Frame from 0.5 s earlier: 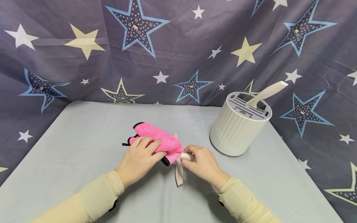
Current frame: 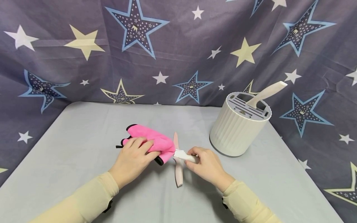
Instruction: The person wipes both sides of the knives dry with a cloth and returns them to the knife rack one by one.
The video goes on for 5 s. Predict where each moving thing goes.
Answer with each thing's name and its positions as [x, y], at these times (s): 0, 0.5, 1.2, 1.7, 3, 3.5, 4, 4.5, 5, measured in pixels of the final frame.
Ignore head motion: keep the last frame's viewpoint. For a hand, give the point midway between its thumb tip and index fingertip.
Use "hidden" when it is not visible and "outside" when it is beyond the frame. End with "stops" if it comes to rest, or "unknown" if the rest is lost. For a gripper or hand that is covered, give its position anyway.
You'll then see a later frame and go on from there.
pink cloth with black trim: [151, 141] [146, 140] [143, 138] [147, 140] [156, 142] [152, 142] [146, 142] [142, 140] [145, 139]
white-handled knife with steel blade: [180, 154] [185, 154] [185, 155] [182, 155] [179, 159] [178, 159] [184, 159] [187, 156] [189, 154]
left hand: [149, 151] [145, 150] [143, 150] [148, 151] [156, 153] [152, 153] [146, 152] [141, 149] [140, 145]
right hand: [183, 158] [188, 159] [188, 160] [185, 160] [176, 161] [180, 162] [185, 164] [189, 162] [191, 161]

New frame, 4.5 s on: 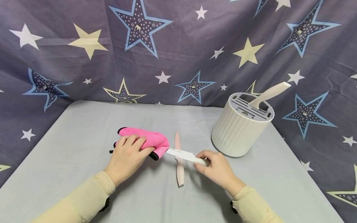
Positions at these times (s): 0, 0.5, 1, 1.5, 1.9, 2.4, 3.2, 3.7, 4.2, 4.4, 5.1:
pink cloth with black trim: [144, 139] [147, 138] [146, 137] [148, 145] [155, 149] [162, 152] [163, 150] [162, 150] [160, 148] stops
white-handled knife with steel blade: [189, 156] [191, 154] [190, 153] [190, 150] [187, 148] [179, 145] [175, 142] [177, 143] [180, 145] stops
left hand: [143, 149] [142, 145] [141, 142] [144, 142] [146, 136] [153, 140] [155, 137] [153, 136] [151, 135] stops
right hand: [191, 162] [193, 160] [192, 159] [191, 157] [187, 154] [179, 151] [175, 149] [176, 150] [180, 150] stops

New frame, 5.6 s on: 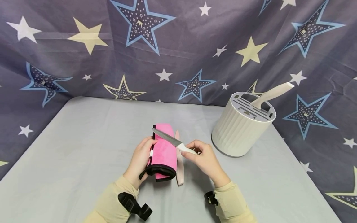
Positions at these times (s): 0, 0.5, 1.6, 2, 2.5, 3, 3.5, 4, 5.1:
pink cloth with black trim: [163, 152] [167, 155] [157, 147] [152, 144] [150, 142] [152, 142] [156, 144] [160, 144] [167, 149]
white-handled knife with steel blade: [179, 145] [178, 145] [182, 146] [182, 146] [182, 146] [177, 144] [180, 139] [177, 140] [178, 137]
left hand: [155, 139] [160, 143] [148, 134] [143, 131] [139, 131] [143, 128] [148, 129] [153, 130] [163, 135]
right hand: [179, 151] [178, 152] [180, 151] [181, 151] [182, 152] [176, 151] [177, 146] [173, 147] [172, 144]

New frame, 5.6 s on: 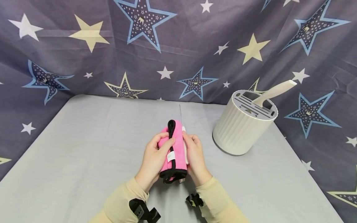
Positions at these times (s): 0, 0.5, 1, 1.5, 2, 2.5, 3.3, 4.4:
pink cloth with black trim: [174, 151] [177, 156] [174, 153] [169, 147] [165, 143] [166, 143] [167, 144] [171, 148]
white-handled knife with steel blade: [184, 129] [187, 127] [186, 129] [180, 133] [176, 134] [180, 134] [185, 135] [181, 135]
left hand: [169, 136] [173, 141] [170, 137] [163, 132] [157, 128] [157, 129] [159, 130] [166, 134]
right hand: [179, 135] [183, 133] [182, 135] [176, 138] [172, 140] [176, 138] [177, 133] [173, 135]

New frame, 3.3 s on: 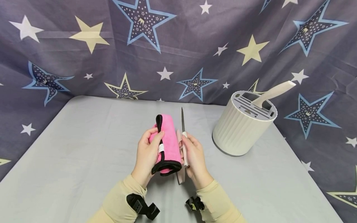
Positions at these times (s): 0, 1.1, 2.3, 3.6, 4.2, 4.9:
pink cloth with black trim: [167, 144] [170, 149] [179, 163] [168, 147] [175, 155] [178, 165]
white-handled knife with steel blade: [185, 135] [181, 136] [189, 129] [178, 135] [187, 128] [192, 122]
left hand: [159, 131] [166, 135] [174, 146] [162, 132] [172, 139] [176, 147]
right hand: [177, 134] [173, 136] [180, 130] [171, 136] [179, 129] [185, 123]

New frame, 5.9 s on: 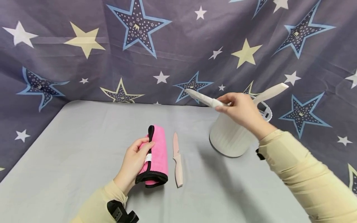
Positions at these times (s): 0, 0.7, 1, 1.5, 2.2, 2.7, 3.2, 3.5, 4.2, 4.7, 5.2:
pink cloth with black trim: [155, 156] [153, 156] [154, 156] [153, 157] [153, 159] [154, 160] [154, 160] [155, 160] [152, 152] [148, 152] [145, 153]
white-handled knife with steel blade: [214, 103] [263, 91] [269, 91] [266, 92] [248, 98] hidden hidden hidden [260, 99] stops
left hand: [151, 141] [149, 140] [151, 141] [150, 141] [149, 143] [150, 144] [151, 145] [152, 144] [149, 137] [144, 138] [140, 139]
right hand: [211, 106] [262, 91] [272, 90] [270, 90] [248, 98] [240, 99] [241, 100] [242, 99] [218, 95] [194, 123] [181, 150]

